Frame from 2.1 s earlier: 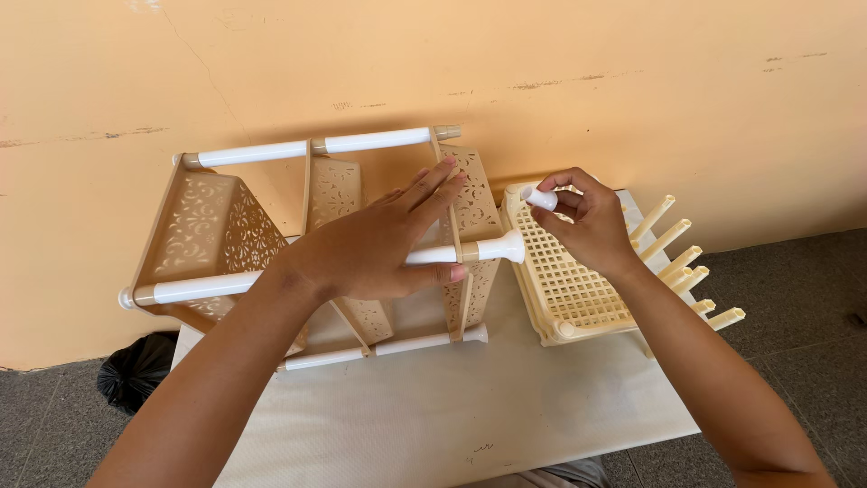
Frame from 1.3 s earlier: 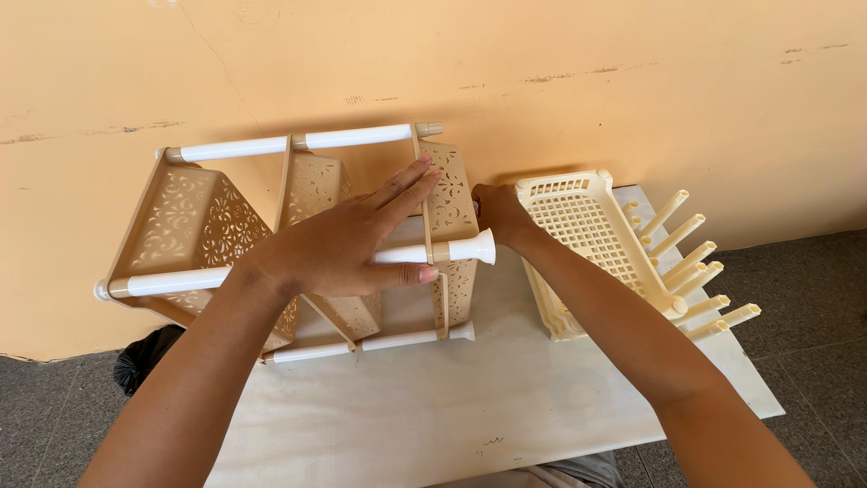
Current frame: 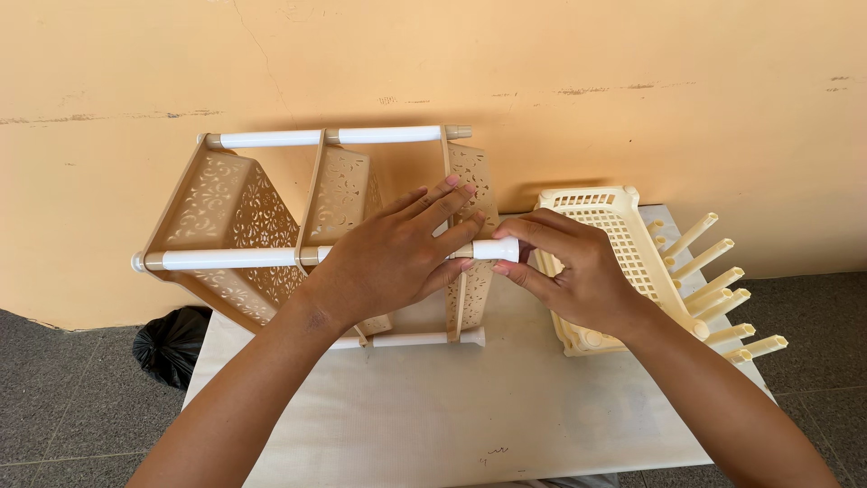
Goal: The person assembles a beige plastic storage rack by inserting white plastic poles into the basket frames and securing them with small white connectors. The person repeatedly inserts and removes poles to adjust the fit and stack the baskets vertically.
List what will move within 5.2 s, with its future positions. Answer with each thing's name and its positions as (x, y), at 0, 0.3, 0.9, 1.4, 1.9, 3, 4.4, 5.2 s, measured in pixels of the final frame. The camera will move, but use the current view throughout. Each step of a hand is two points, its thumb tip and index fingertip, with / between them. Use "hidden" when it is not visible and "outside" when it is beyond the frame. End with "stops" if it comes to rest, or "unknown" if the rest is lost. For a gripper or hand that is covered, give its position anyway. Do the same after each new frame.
beige three-tier rack with white poles: (322, 241) (311, 237) (313, 236) (313, 236) (313, 236) (313, 236) (325, 274) (339, 260)
small white flared connector: (497, 249) (514, 248) (576, 237) (539, 231) (506, 232) (496, 248) stops
small white flared connector: (473, 336) (473, 336) (473, 336) (473, 336) (473, 336) (473, 336) (476, 384) (469, 331)
left hand: (472, 266)/(474, 219) (459, 264)/(464, 220) (581, 260)/(583, 211) (532, 231)/(529, 227) (503, 240)/(499, 228) (564, 338)/(563, 320) (341, 275)/(313, 228) (341, 225)/(334, 212)
right hand: (500, 271)/(500, 238) (515, 260)/(524, 229) (572, 245)/(570, 206) (541, 241)/(542, 223) (505, 241)/(506, 233) (519, 262)/(529, 247) (451, 269)/(483, 193) (434, 238)/(461, 199)

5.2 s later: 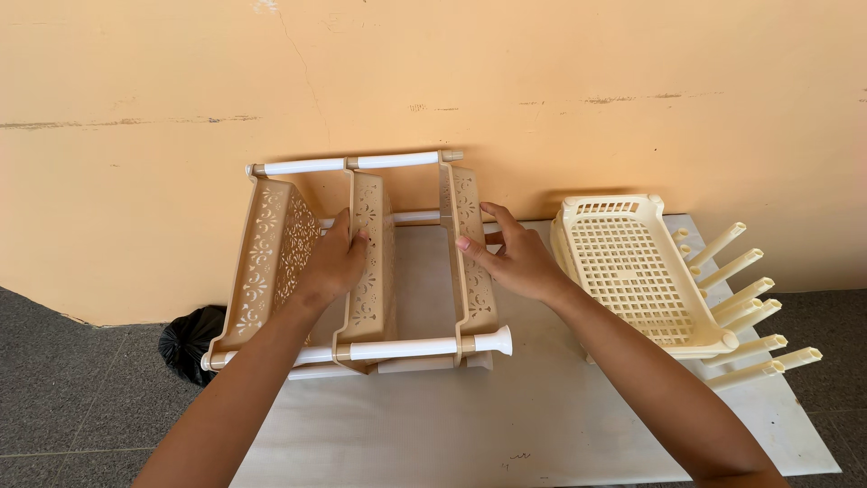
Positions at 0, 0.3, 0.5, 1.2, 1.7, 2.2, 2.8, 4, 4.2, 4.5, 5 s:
small white flared connector: (494, 340) (489, 325) (487, 323) (489, 323) (488, 327) (487, 328) (481, 328) (549, 294) (534, 290) (527, 278) (525, 280)
left hand: (363, 230)/(356, 216) (363, 223)/(358, 221) (366, 221)/(358, 217) (471, 338)/(477, 303) (462, 339)/(470, 311) (461, 339)/(469, 309) (462, 337)/(470, 310) (573, 378)/(533, 301) (569, 329)/(526, 289) (562, 300)/(521, 276) (568, 310)/(519, 278)
right hand: (459, 245)/(484, 206) (490, 272)/(488, 248) (495, 317)/(488, 279) (496, 335)/(493, 302) (493, 342)/(495, 308) (493, 344)/(493, 309) (491, 336)/(490, 323) (537, 302)/(549, 285) (525, 303)/(536, 287) (528, 291)/(529, 282) (530, 290)/(540, 269)

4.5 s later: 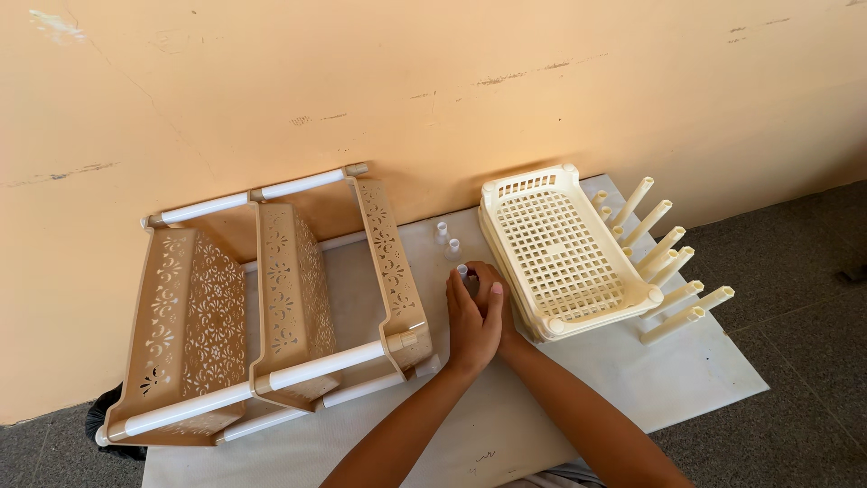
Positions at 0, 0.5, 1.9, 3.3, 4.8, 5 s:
beige three-tier rack with white poles: (274, 301) (274, 301) (265, 328) (242, 271) (215, 266) (218, 260)
small white flared connector: (428, 366) (428, 366) (431, 408) (408, 227) (438, 239) (456, 245)
left hand: (497, 288)/(457, 270) (504, 296)/(454, 273) (388, 422)/(372, 409) (373, 260)/(333, 254) (404, 263)/(389, 242) (452, 295)/(442, 286)
right hand: (466, 284)/(466, 274) (466, 284)/(474, 260) (440, 417)/(435, 401) (421, 228)/(408, 210) (436, 249)/(436, 226) (453, 257)/(456, 229)

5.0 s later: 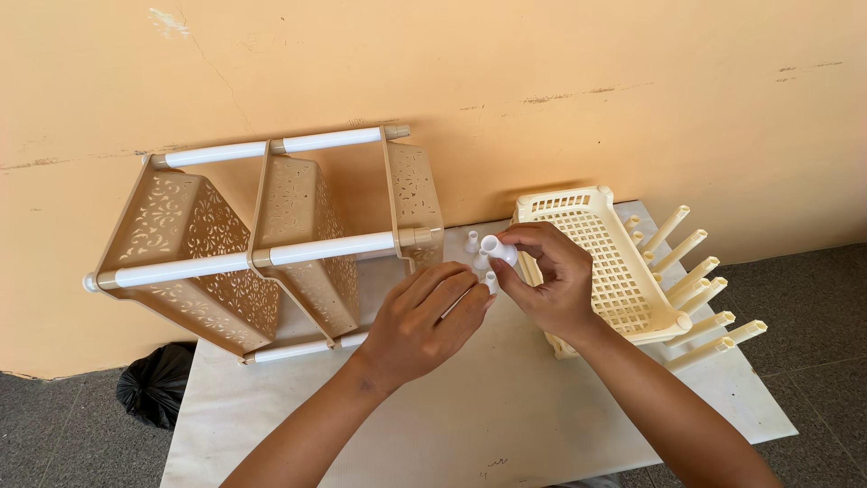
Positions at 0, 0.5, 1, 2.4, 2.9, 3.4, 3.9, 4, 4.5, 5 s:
small white flared connector: (497, 249) (494, 297) (501, 308) (474, 323) stops
left hand: (491, 295)/(483, 284) (487, 331)/(489, 292) (494, 348)/(497, 309) (403, 254)/(374, 238) (409, 259)/(382, 235) (406, 266)/(386, 233) (408, 282)/(376, 240) (412, 276)/(384, 231) (414, 277)/(388, 222) (417, 276)/(378, 202)
right hand: (493, 260)/(500, 233) (489, 305)/(495, 293) (497, 313)/(503, 300) (398, 258)/(387, 229) (402, 260)/(393, 232) (404, 260)/(402, 234) (397, 259)/(387, 235) (390, 275)/(381, 239) (401, 264)/(385, 241) (404, 261)/(387, 223)

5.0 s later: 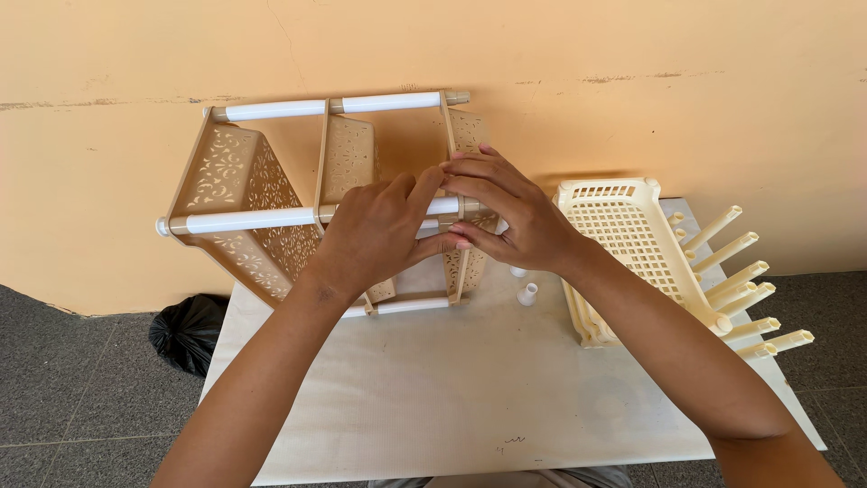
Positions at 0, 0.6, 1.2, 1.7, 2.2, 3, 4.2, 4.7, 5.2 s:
beige three-tier rack with white poles: (332, 206) (336, 211) (349, 209) (345, 214) (341, 215) (347, 223) (389, 226) (394, 227) (350, 228)
left hand: (466, 246)/(434, 170) (436, 270)/(413, 255) (423, 144)/(408, 119) (443, 132)/(435, 123) (449, 128)/(439, 125) (446, 149)/(444, 117) (327, 161)/(325, 152) (316, 193)/(304, 179) (350, 263)/(274, 238)
right hand: (453, 231)/(444, 190) (479, 243)/(489, 182) (479, 128)/(480, 105) (488, 121)/(480, 148) (483, 127)/(481, 143) (468, 171)/(465, 157) (485, 287)/(463, 247) (503, 243)/(487, 197) (480, 145)/(463, 136)

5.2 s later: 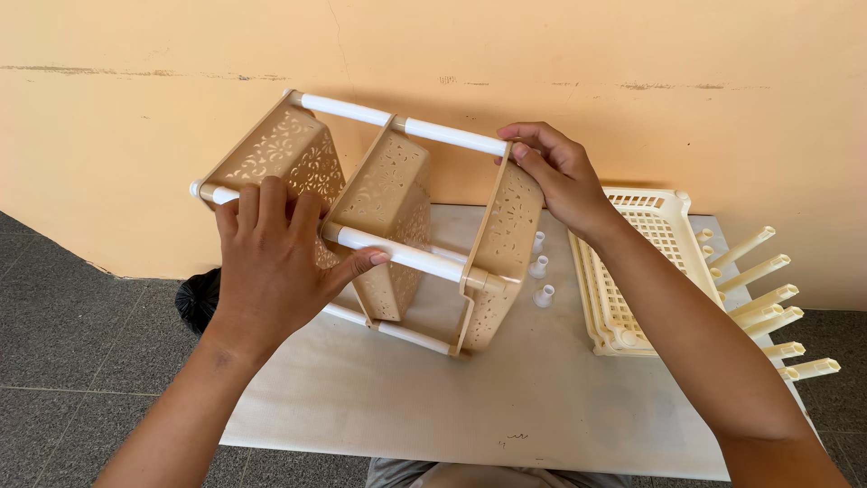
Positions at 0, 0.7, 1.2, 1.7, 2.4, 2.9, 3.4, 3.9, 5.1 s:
left hand: (382, 259)/(312, 229) (491, 252)/(469, 217) (481, 267)/(452, 234) (479, 266)/(444, 238) (491, 257)/(485, 233) (482, 260)/(461, 237) (478, 278)/(462, 234) (478, 285)/(458, 243) (429, 180)/(394, 157)
right hand: (519, 151)/(502, 141) (478, 259)/(473, 222) (477, 269)/(471, 241) (475, 264)/(472, 237) (487, 254)/(508, 236) (475, 263)/(474, 237) (474, 274)/(475, 252) (480, 276)/(475, 251) (519, 215)/(511, 165)

